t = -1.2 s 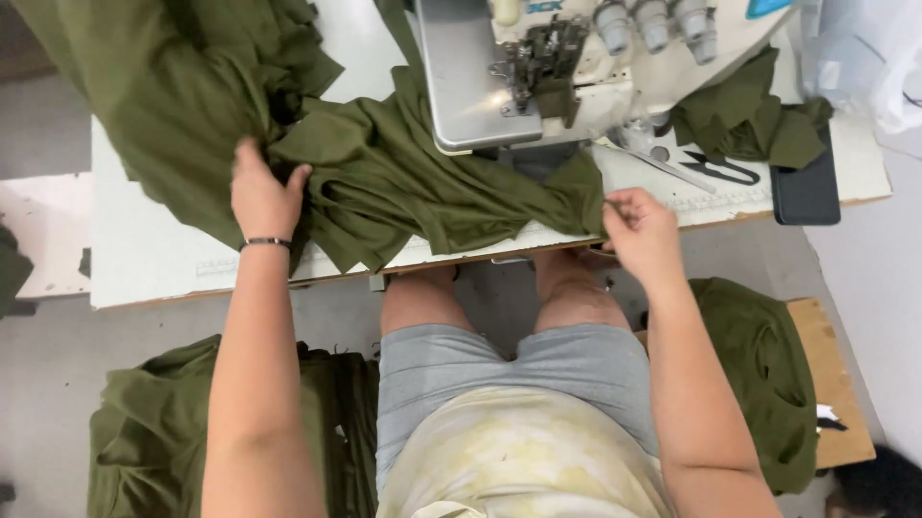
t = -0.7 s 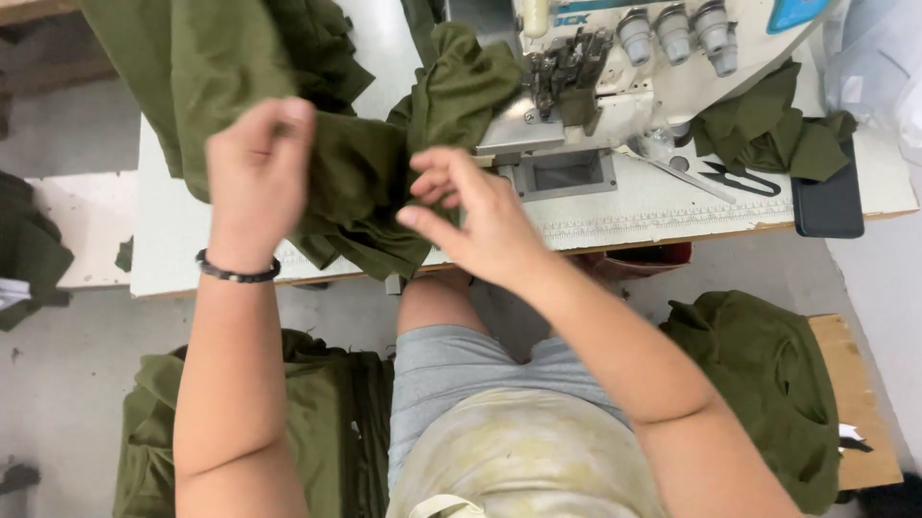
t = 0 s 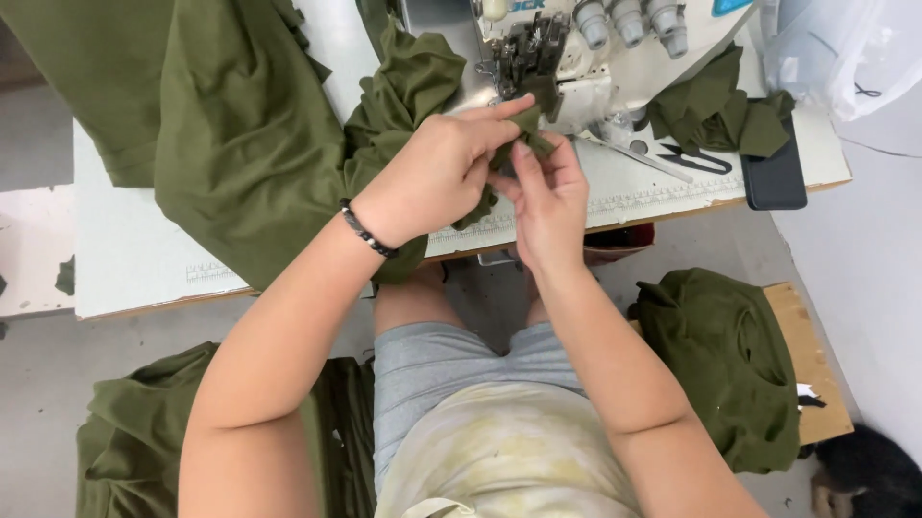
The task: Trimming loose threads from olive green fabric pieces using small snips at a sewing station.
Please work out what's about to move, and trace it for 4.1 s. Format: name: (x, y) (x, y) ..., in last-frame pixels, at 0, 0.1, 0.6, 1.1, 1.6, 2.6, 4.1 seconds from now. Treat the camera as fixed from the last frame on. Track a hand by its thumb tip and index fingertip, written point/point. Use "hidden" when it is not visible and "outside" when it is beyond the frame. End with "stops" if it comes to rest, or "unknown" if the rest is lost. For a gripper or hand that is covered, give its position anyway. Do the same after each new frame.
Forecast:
large olive green fabric garment: (317, 173) (312, 173) (320, 194) (300, 213) (308, 219) (346, 297) (308, 331)
left hand: (482, 151)/(509, 156) (496, 126)/(502, 143) (286, 193)/(302, 182) (473, 214)/(447, 193) (471, 234)/(465, 235) (381, 13)/(380, 28) (339, 125)/(338, 113)
right hand: (523, 151)/(525, 140) (516, 148)/(526, 135) (563, 107)/(552, 121) (465, 123)/(462, 134) (462, 173)/(471, 144) (577, 341)/(580, 324) (528, 493)/(491, 461)

